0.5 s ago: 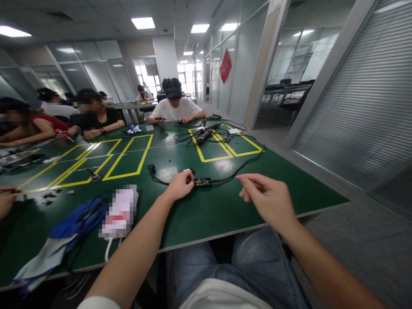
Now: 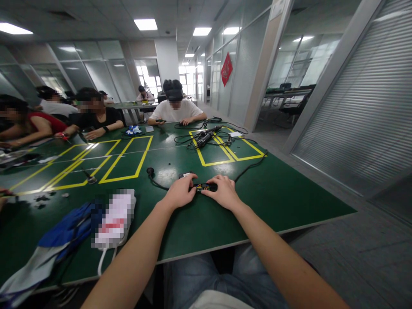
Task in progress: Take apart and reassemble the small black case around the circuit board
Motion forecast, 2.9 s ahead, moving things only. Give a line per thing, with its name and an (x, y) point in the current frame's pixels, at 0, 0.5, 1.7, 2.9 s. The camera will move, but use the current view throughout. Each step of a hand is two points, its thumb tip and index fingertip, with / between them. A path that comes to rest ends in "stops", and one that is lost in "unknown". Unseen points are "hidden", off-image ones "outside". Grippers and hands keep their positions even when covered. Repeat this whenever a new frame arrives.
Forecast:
left hand: (193, 188)/(198, 178) (196, 181)/(203, 175) (194, 184)/(203, 185) (189, 186)/(196, 184)
right hand: (200, 189)/(204, 183) (201, 189)/(204, 182) (202, 190)/(204, 182) (217, 187)/(210, 186)

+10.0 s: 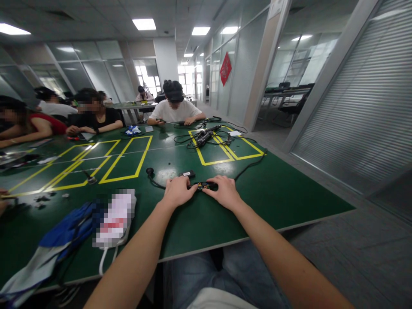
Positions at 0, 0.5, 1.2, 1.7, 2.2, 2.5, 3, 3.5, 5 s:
left hand: (196, 185)/(189, 188) (197, 181)/(196, 179) (197, 177)/(198, 175) (197, 180)/(197, 181) (196, 183)/(196, 184) (195, 186)/(194, 183) (190, 187)/(193, 188) stops
right hand: (202, 188)/(205, 183) (202, 190)/(204, 183) (201, 190)/(204, 181) (203, 192)/(204, 183) (204, 192)/(204, 183) (205, 191)/(204, 183) (206, 192)/(203, 183) (213, 186)/(209, 186) (215, 187)/(207, 182)

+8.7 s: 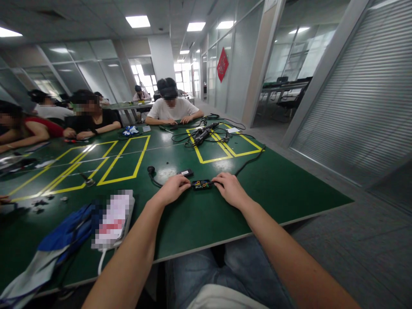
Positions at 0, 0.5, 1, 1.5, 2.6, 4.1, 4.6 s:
right hand: (215, 183)/(209, 183) (215, 183)/(209, 182) (215, 186)/(211, 184) (216, 186)/(211, 184) (215, 186)/(211, 184) (223, 187)/(211, 183) (222, 185)/(217, 184)

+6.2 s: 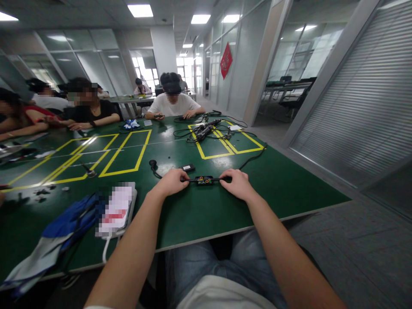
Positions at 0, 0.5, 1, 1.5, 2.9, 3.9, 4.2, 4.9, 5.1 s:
left hand: (186, 183)/(189, 182) (187, 183)/(188, 183) (189, 183)/(190, 183) (190, 183)/(190, 183) (195, 181)/(194, 182) (193, 181)/(198, 178) (193, 180)/(198, 180) (193, 180)/(193, 182) (192, 181)/(193, 182)
right hand: (220, 181)/(218, 180) (219, 181)/(218, 181) (218, 181)/(218, 181) (216, 181)/(217, 181) (204, 185)/(203, 173) (206, 186)/(204, 175) (206, 186)/(204, 177) (215, 180)/(209, 180) (215, 180)/(209, 180)

